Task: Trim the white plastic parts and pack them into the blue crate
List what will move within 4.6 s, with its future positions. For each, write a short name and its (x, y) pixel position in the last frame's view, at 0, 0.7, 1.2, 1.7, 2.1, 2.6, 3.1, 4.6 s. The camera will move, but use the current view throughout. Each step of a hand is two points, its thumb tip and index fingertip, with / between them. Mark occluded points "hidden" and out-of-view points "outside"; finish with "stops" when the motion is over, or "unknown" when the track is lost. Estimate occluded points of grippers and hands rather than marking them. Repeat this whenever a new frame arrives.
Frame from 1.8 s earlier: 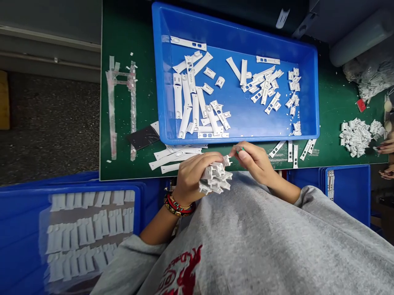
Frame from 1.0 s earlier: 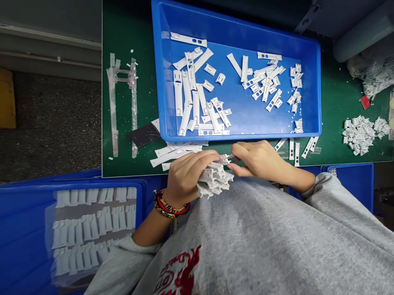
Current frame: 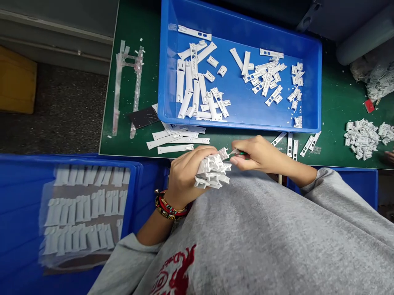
bunch of white plastic parts: (212, 171) (205, 173) (189, 156) (189, 155) (192, 152) (196, 148) (196, 146) (196, 174)
green-handled trimming knife: (238, 152) (233, 160) (226, 153) (224, 155) (223, 154) (234, 142) (245, 141) (231, 149)
long white plastic part: (223, 154) (218, 155) (210, 178) (206, 179) (209, 176) (216, 160) (220, 140) (217, 133)
left hand: (225, 170)/(220, 158) (219, 167)/(216, 159) (209, 173)/(214, 170) (207, 174)/(213, 181) (209, 171)/(214, 173) (213, 158)/(215, 158) (213, 153)/(209, 152) (215, 165)/(210, 160)
right hand: (225, 161)/(241, 162) (219, 163)/(232, 164) (212, 161)/(221, 167) (210, 164)/(216, 171) (212, 164)/(220, 177) (219, 147)/(223, 145) (234, 144)/(236, 138) (234, 152)/(219, 154)

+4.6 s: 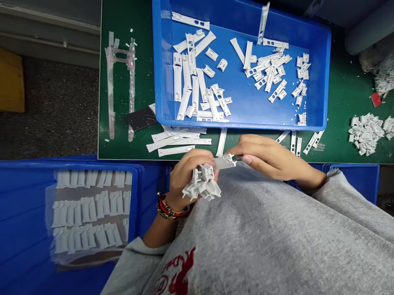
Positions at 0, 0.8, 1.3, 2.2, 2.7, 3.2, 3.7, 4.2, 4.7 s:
bunch of white plastic parts: (202, 183) (202, 182) (204, 178) (197, 164) (198, 163) (195, 155) (205, 153) (200, 158) (206, 153)
green-handled trimming knife: (238, 157) (237, 154) (234, 156) (232, 157) (238, 158) (263, 153) (251, 142) (238, 141) (232, 144)
long white plastic part: (224, 162) (220, 159) (219, 156) (217, 171) (215, 169) (238, 145) (234, 139) stops
left hand: (221, 171)/(216, 168) (215, 165)/(215, 167) (214, 165)/(214, 162) (211, 178)/(213, 186) (208, 177)/(217, 181) (209, 154)/(208, 151) (221, 154)/(219, 151) (218, 153)/(218, 150) (225, 153)/(218, 151)
right hand: (242, 162)/(225, 162) (244, 155)/(233, 161) (227, 164)/(238, 168) (225, 168)/(241, 167) (223, 172)/(230, 166) (249, 135)/(251, 135) (242, 144)/(242, 139) (221, 139)/(225, 140) (226, 150)/(220, 139)

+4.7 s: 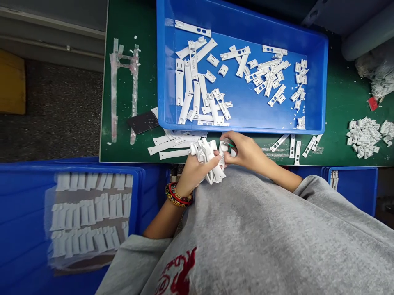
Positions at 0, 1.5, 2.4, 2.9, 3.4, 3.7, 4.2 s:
bunch of white plastic parts: (207, 157) (209, 156) (204, 161) (205, 163) (198, 161) (199, 161) (201, 162)
green-handled trimming knife: (233, 147) hidden (235, 156) (243, 155) (239, 162) (239, 163) (241, 155)
long white plastic part: (222, 153) (223, 151) (224, 165) (227, 168) (225, 168) (226, 167) (226, 161)
left hand: (225, 157)/(219, 155) (227, 154)/(220, 152) (223, 172)/(218, 167) (228, 173)/(222, 170) (225, 172)/(218, 169) (227, 173)/(219, 169) (228, 166)/(219, 165)
right hand: (227, 154)/(221, 143) (283, 139)/(284, 141) (239, 157)/(234, 165) (237, 166)/(230, 168) (241, 162)/(244, 170) (231, 170)/(242, 171) (228, 164)/(229, 161)

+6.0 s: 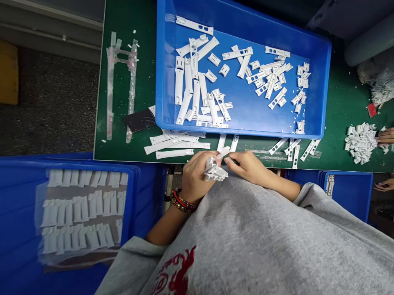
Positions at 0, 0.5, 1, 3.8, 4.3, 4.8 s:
bunch of white plastic parts: (215, 170) (196, 153) (210, 154) (186, 187) (188, 186) (190, 185)
green-handled trimming knife: (233, 161) (250, 145) (234, 152) (238, 175) (238, 182) (239, 174)
long white plastic part: hidden hidden (220, 163) (217, 183) (218, 186) (220, 189)
left hand: (219, 162)/(218, 164) (216, 154)/(208, 155) (229, 162)/(221, 157) (225, 184)/(222, 178) unknown
right hand: (224, 160)/(236, 168) (236, 143)/(239, 146) (221, 154)/(221, 149) (233, 187)/(237, 186) (235, 196)/(224, 193) (235, 201)/(230, 194)

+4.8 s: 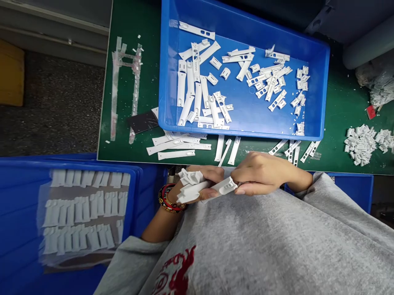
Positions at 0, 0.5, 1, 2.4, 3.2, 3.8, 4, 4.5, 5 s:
bunch of white plastic parts: (191, 185) (189, 182) (195, 181) hidden (190, 165) (192, 171) (192, 172) (191, 171) (194, 169)
green-handled trimming knife: (240, 174) (241, 165) (237, 160) hidden (226, 157) (225, 164) (224, 163) (232, 153) (224, 158)
long white plastic part: (221, 188) (220, 170) (220, 170) (216, 153) (223, 146) stops
left hand: (217, 190)/(217, 189) (219, 177)/(221, 175) (226, 181)/(225, 170) unknown
right hand: (235, 200)/(231, 194) (229, 187)/(231, 174) (225, 176)/(222, 169) (226, 147)/(229, 151) (230, 159)/(221, 159) (226, 166)/(221, 172) (226, 166)/(220, 168) (237, 151)/(225, 155) (219, 161)/(224, 166)

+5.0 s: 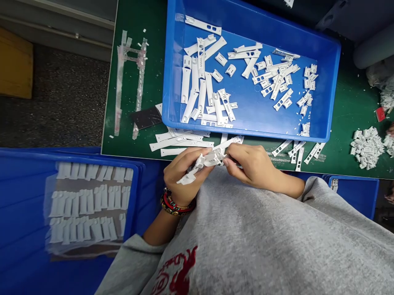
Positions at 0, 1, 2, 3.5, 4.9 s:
bunch of white plastic parts: (197, 167) (203, 167) (198, 156) (195, 159) (206, 182)
green-handled trimming knife: (228, 157) (230, 158) (246, 148) (237, 157) hidden
long white plastic part: (215, 157) (215, 171) (228, 149) (227, 149) hidden
long white plastic part: hidden hidden hidden (216, 164) (219, 151)
left hand: (216, 159)/(209, 154) (220, 173)/(218, 171) (213, 150)/(213, 153) (222, 166)/(213, 171) (212, 157)/(212, 156)
right hand: (223, 160)/(227, 165) (222, 165)/(234, 170) (241, 148)/(245, 151) (241, 155)/(231, 159) (220, 156)/(231, 166)

